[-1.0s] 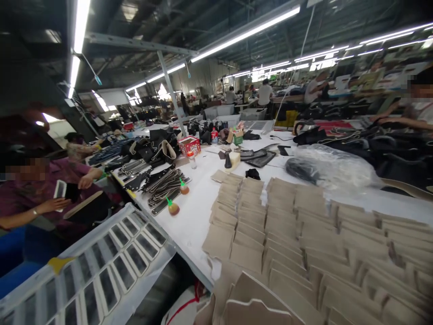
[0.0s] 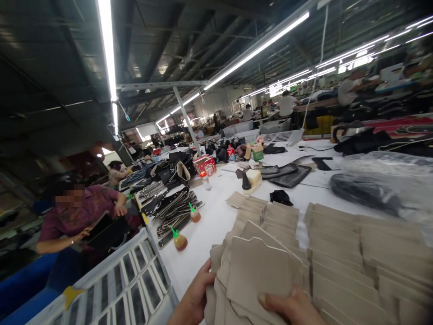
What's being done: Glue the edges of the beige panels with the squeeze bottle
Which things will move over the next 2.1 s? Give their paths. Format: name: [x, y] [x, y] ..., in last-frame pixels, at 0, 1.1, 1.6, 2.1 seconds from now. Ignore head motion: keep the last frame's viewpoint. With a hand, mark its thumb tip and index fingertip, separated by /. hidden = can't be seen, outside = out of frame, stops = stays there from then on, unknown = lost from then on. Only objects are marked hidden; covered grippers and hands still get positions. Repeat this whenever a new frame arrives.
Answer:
stack of beige panels: [256, 275] [227, 222] [222, 216] hidden
left hand: [225, 279]/[226, 253] [205, 210]/[207, 211] [206, 228]/[204, 222] [181, 241]/[172, 235]

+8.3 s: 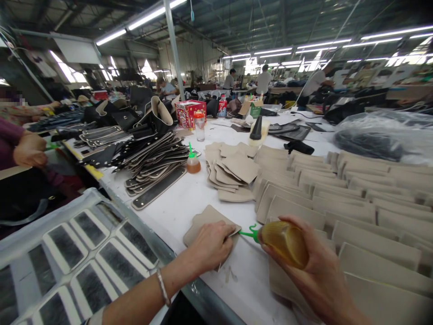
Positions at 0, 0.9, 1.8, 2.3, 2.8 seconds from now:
large glue squeeze bottle with green nozzle: [281, 242] [287, 243] [281, 276] [283, 268] [279, 272]
right hand: [269, 240]/[279, 220] [274, 242]/[284, 223] [274, 273]/[279, 247] [272, 274]/[279, 246] [271, 270]/[276, 243]

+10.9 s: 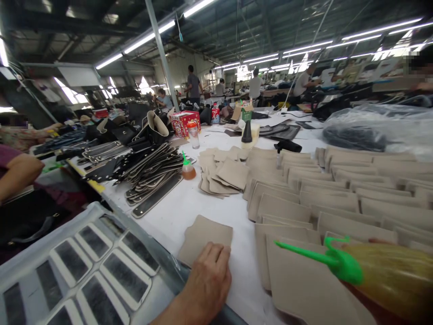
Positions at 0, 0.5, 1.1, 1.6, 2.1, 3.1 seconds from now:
large glue squeeze bottle with green nozzle: hidden [324, 259] [312, 254] [268, 236] [256, 234] [259, 234]
beige panel: [205, 242] [204, 240] [202, 238] [202, 230] stops
left hand: [221, 263]/[230, 251] [218, 262]/[220, 255] [215, 250]/[222, 243] [214, 242]/[227, 231] [215, 241]/[228, 231] [217, 241]/[227, 235]

